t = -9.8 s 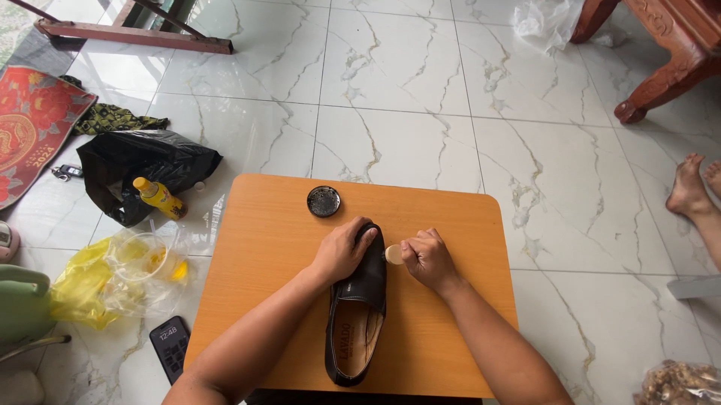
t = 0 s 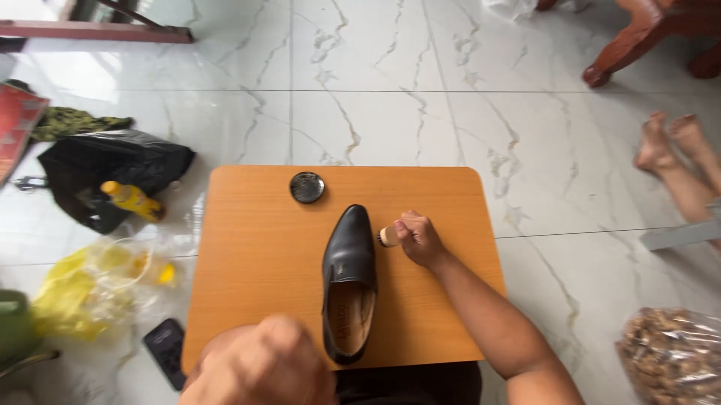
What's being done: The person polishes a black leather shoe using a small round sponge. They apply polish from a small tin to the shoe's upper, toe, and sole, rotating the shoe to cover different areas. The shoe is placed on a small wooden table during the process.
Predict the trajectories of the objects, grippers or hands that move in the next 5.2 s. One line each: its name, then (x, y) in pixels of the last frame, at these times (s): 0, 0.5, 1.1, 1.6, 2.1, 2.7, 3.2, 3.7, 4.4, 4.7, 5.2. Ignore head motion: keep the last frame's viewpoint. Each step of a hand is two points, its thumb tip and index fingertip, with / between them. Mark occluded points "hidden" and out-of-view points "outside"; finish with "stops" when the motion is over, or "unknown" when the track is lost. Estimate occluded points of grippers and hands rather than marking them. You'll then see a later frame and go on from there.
black leather shoe: (349, 283) (361, 268) (378, 253) (351, 290) (348, 284) (347, 283) (350, 281) (352, 287) (358, 285) stops
small round wooden polish brush: (389, 236) (392, 263) (407, 239) (377, 259) (371, 282) (386, 250) (385, 249) (378, 294) (388, 267) (398, 248) (386, 260)
left hand: (291, 366)/outside (396, 207)/(384, 203) (413, 190)/(399, 190) (382, 221)/(371, 222) (387, 213)/(376, 216) (395, 219)/(374, 219) (392, 211)/(372, 215) (389, 213)/(368, 219) stops
right hand: (397, 223)/(403, 238) (396, 250)/(409, 259) (410, 230)/(425, 242) (382, 249)/(391, 262) (376, 268)/(383, 279) (393, 242)/(402, 247) (394, 239)/(401, 250) (382, 283)/(393, 285) (394, 256)/(408, 261) (407, 236)/(418, 248) (393, 253)/(404, 259)

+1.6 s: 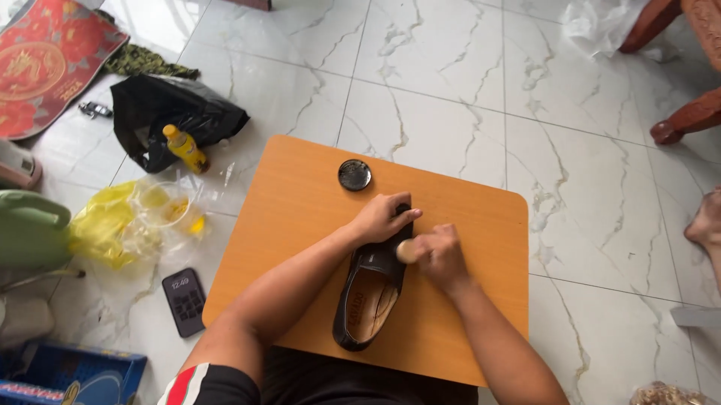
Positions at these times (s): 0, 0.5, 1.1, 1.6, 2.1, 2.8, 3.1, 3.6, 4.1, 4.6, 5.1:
small round wooden polish brush: (408, 251) (398, 272) (416, 244) (417, 243) (403, 285) (417, 260) (429, 244) (416, 254) (401, 283) (406, 285) (422, 261)
left hand: (420, 214)/(407, 214) (426, 208)/(413, 208) (432, 215)/(410, 211) (430, 207)/(409, 207) (427, 208)/(403, 211) (427, 205)/(405, 210) (430, 205)/(407, 211) (429, 205)/(406, 213) (427, 206)/(405, 213) (427, 206)/(405, 211) (433, 203)/(409, 211)
right hand: (415, 242)/(421, 256) (406, 259)/(410, 272) (425, 237)/(433, 244) (428, 234)/(432, 246) (409, 275)/(418, 280) (425, 251)/(438, 259) (441, 234)/(449, 249) (424, 248)/(433, 256) (409, 274)/(415, 278) (413, 274)/(419, 276) (432, 248)/(439, 256)

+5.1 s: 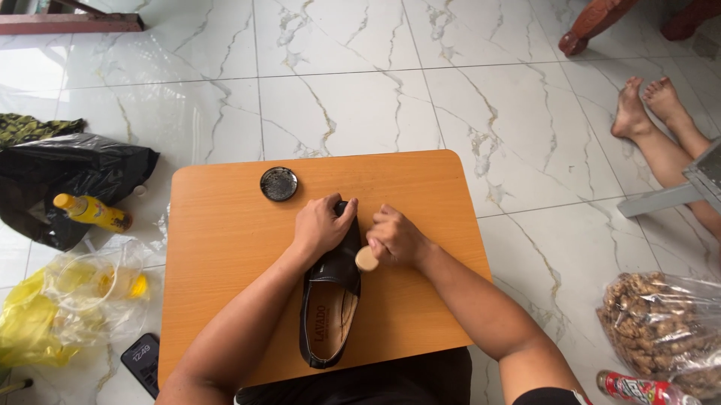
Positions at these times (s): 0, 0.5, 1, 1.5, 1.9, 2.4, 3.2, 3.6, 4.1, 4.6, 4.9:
black leather shoe: (330, 285) (335, 285) (337, 286) (338, 287) (340, 282) (341, 282) (342, 295) (342, 295) (342, 296) (342, 292) (347, 291)
small round wooden polish brush: (367, 259) (370, 260) (372, 235) (369, 212) (370, 207) (360, 228) (361, 250) (369, 274) (364, 293) (372, 294) (368, 276)
left hand: (356, 200)/(340, 215) (352, 196)/(341, 219) (347, 194)/(341, 215) (344, 207)/(357, 204) (350, 202)/(363, 210) (349, 201)/(362, 213) (369, 217)/(369, 213) (369, 216)/(369, 213) (364, 217)/(367, 216) (367, 218)/(367, 220) (360, 203)/(360, 208)
right hand: (371, 244)/(383, 247) (379, 244)/(386, 250) (383, 223)/(391, 236) (388, 202)/(389, 221) (383, 197)/(386, 214) (369, 221)/(376, 221) (369, 240)/(379, 241) (376, 264)/(378, 261) (361, 278)/(386, 278) (372, 280)/(392, 282) (372, 261)/(383, 271)

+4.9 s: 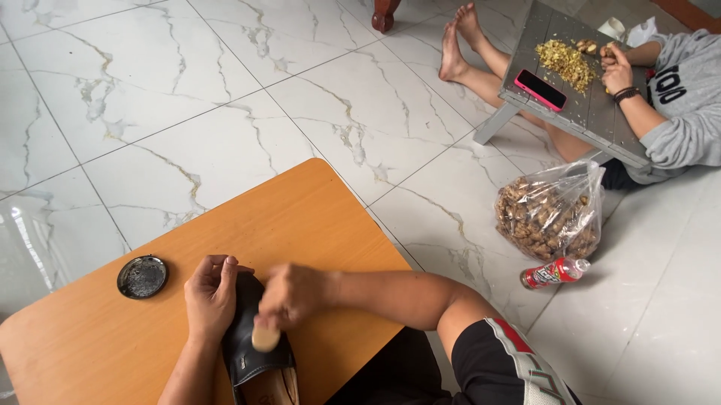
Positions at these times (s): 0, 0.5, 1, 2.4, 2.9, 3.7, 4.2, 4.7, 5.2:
black leather shoe: (257, 358) (245, 381) (243, 382) (245, 375) (236, 378) (237, 347) (233, 385) (235, 379) (224, 389)
small round wooden polish brush: (266, 335) (255, 357) (264, 375) (269, 362) (266, 357) (264, 351) (253, 377) (254, 383) (260, 375)
left hand: (231, 261)/(236, 265) (240, 278)/(244, 283) (251, 279)/(239, 292) (237, 272)/(235, 289) (218, 269)/(219, 294) (211, 268)/(223, 277) (201, 278)/(208, 285) (201, 281)/(197, 273) (188, 287)/(192, 273)
right hand: (262, 320)/(282, 320) (248, 346)/(274, 333) (251, 366)/(279, 350) (258, 349)/(281, 339) (261, 347)/(280, 338) (263, 330)/(277, 330) (242, 361)/(268, 354) (241, 371)/(272, 355) (246, 359)/(268, 351)

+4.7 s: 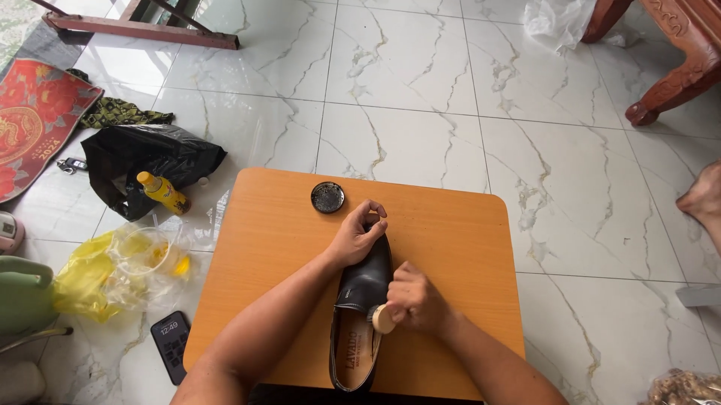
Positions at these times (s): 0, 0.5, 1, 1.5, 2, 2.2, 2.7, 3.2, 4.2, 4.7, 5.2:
black leather shoe: (360, 307) (351, 308) (356, 308) (338, 308) (337, 312) (344, 308) (355, 296) stops
small round wooden polish brush: (383, 318) (384, 318) (393, 283) (387, 277) (396, 269) (408, 249) (385, 285) (405, 242) (398, 236) (402, 225) (403, 220)
left hand: (384, 224)/(384, 217) (375, 222)/(383, 215) (365, 216)/(374, 218) (372, 217)/(386, 232) (390, 232)/(393, 223) (384, 258)/(398, 237) (374, 244)/(393, 220) (388, 247)/(395, 222) (387, 250)/(395, 223) (383, 247)/(395, 220) (377, 246)/(395, 215)
right hand: (385, 303)/(402, 311) (383, 299)/(398, 306) (409, 268)/(409, 285) (403, 265)/(401, 281) (411, 254)/(408, 275) (425, 236)/(419, 260) (389, 288)/(399, 276) (414, 234)/(421, 245) (402, 250)/(401, 222) (404, 238)/(406, 217) (404, 232)/(407, 211)

